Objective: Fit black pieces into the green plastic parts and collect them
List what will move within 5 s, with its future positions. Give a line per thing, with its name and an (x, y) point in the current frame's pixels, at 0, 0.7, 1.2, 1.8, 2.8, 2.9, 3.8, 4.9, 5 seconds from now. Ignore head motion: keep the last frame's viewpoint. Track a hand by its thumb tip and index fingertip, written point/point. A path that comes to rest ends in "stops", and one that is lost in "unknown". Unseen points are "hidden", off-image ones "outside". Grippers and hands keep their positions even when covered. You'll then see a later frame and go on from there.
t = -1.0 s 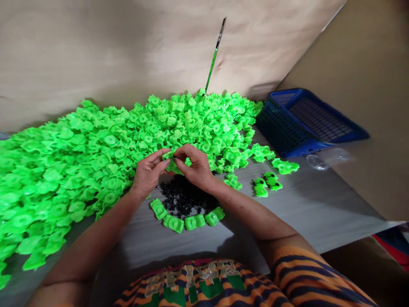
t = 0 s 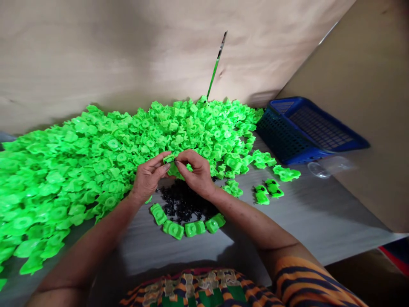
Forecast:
green toy car bodies with black wheels: (171, 163) (172, 165) (172, 166) (171, 165) (151, 152) (154, 152) (166, 162) (171, 162) (171, 162)
left hand: (171, 164)/(171, 153) (171, 166)/(173, 154) (169, 165)/(172, 155) (173, 164)/(174, 157) (156, 158)/(153, 142) (157, 159)/(154, 142) (166, 166)/(166, 148) (175, 171)/(172, 151) (175, 171)/(171, 150)
right hand: (176, 161)/(176, 166) (177, 162)/(176, 167) (177, 163)/(175, 169) (176, 164)/(173, 168) (164, 187)/(161, 189) (163, 187)/(161, 190) (180, 165)/(175, 169) stops

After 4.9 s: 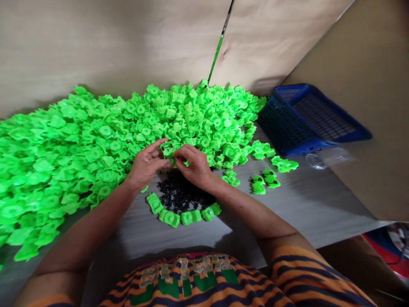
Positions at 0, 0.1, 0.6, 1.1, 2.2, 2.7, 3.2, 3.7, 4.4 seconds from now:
green toy car bodies with black wheels: (168, 151) (168, 151) (167, 150) (166, 151) (151, 142) (146, 142) (148, 151) (147, 155) (156, 153)
left hand: (172, 161)/(169, 139) (172, 160)/(168, 139) (172, 159)/(168, 138) (172, 159)/(167, 137) (155, 148)/(150, 130) (154, 140)/(147, 131) (153, 142)/(147, 139) (156, 146)/(150, 149) (161, 146)/(156, 140)
right hand: (176, 157)/(173, 161) (176, 157)/(173, 160) (173, 156)/(176, 158) (174, 156)/(176, 159) (164, 169)/(162, 172) (158, 178)/(156, 180) (184, 149)/(180, 150) (172, 151)/(169, 152) (168, 154)/(162, 156)

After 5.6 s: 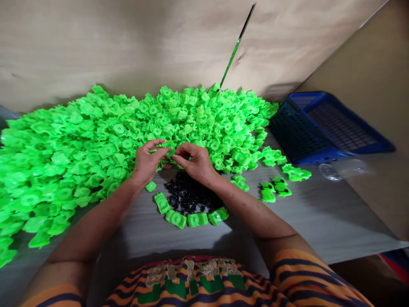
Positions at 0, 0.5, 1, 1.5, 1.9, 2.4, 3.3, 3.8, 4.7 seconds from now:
green toy car bodies with black wheels: (165, 153) (166, 153) (169, 148) (169, 143) (169, 142) (170, 142) (153, 132) (163, 140) (174, 149)
left hand: (173, 147)/(166, 141) (174, 148)/(167, 141) (176, 156)/(175, 140) (174, 151)/(172, 136) (175, 149)/(171, 136) (176, 149)/(171, 136) (160, 138)/(154, 126) (169, 145)/(165, 132) (182, 155)/(178, 142)
right hand: (171, 156)/(176, 159) (174, 154)/(177, 159) (175, 152)/(178, 156) (175, 149)/(177, 151) (175, 147)/(178, 149) (175, 147)/(179, 149) (172, 156)/(173, 160) (173, 179)/(169, 180) (185, 150)/(183, 151)

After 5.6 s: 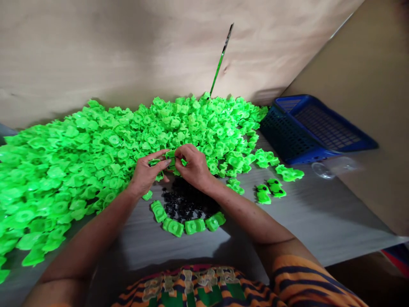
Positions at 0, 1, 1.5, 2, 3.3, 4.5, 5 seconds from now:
green toy car bodies with black wheels: (168, 157) (168, 156) (166, 154) (166, 155) (166, 161) (184, 171) (312, 200)
left hand: (175, 163)/(171, 151) (172, 159)/(169, 151) (169, 156)/(167, 149) (170, 157)/(167, 150) (165, 150)/(169, 152) (175, 163)/(173, 147) (225, 278)/(231, 295)
right hand: (178, 158)/(174, 160) (177, 158)/(174, 161) (173, 156)/(174, 158) (173, 154)/(174, 158) (167, 161)/(170, 154) (172, 179)/(165, 164) (305, 204)/(299, 187)

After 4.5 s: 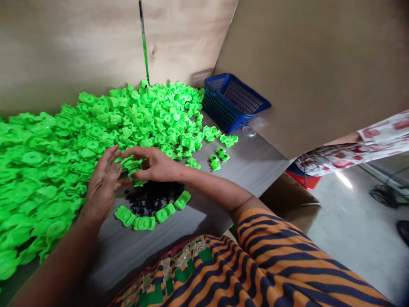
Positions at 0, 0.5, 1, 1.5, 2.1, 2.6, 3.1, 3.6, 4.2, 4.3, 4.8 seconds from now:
green toy car bodies with black wheels: (131, 165) (242, 154) (243, 158) stops
green plastic car bodies: (229, 140) (229, 140) (229, 140) (224, 137) (107, 154) (98, 156) (101, 158) (99, 158) (97, 157) stops
green plastic car bodies: (212, 133) (212, 133) (212, 133) (212, 133) (212, 133) (212, 133) (210, 131) (209, 129) (128, 92) (118, 88) hidden
left hand: (120, 161)/(117, 145) (196, 241)/(203, 250) (194, 240)/(204, 248) (194, 240)/(203, 249) (109, 154)/(111, 147) (105, 150)/(99, 151) (106, 151)/(100, 152) (105, 150)/(101, 152) (103, 150)/(101, 149) stops
right hand: (125, 178)/(112, 165) (242, 159)/(237, 148) (233, 140)/(235, 131) (225, 143)/(227, 135) (107, 159)/(105, 146) (146, 140)/(140, 126) (206, 141)/(204, 124) (208, 137)/(206, 124) (129, 107)/(120, 81) (115, 99)/(109, 76) (183, 141)/(182, 141)

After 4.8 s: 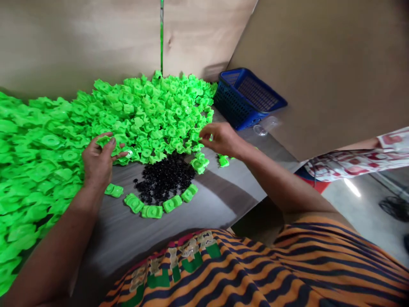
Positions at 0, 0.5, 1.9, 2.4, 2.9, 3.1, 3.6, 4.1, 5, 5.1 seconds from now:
green plastic car bodies: (112, 145) (115, 147) (114, 146) (118, 148) (121, 148) (118, 146) (112, 144) (112, 145) (130, 134) (132, 129)
green plastic car shell: (199, 166) (199, 167) (203, 184) (201, 181) stops
green plastic car shell: (201, 159) (201, 159) (201, 159) (201, 166) (200, 167) (199, 168) (199, 168) (199, 168) (199, 168) hidden
left hand: (121, 137)/(113, 136) (122, 139)/(114, 136) (123, 137)/(115, 136) (128, 142)/(121, 138) (128, 144)/(124, 139) (126, 141)/(120, 135) (118, 140)/(112, 132) (118, 140)/(114, 139) (141, 137)/(135, 125) (142, 133)/(135, 120)
right hand: (196, 135)/(195, 135) (200, 173)/(191, 160) (204, 190)/(195, 175) (196, 170)/(193, 163) (179, 149)/(178, 142) (177, 139)/(173, 132) (164, 156)/(159, 157) (172, 134)/(167, 136) (159, 163)/(157, 170) (157, 167)/(155, 173)

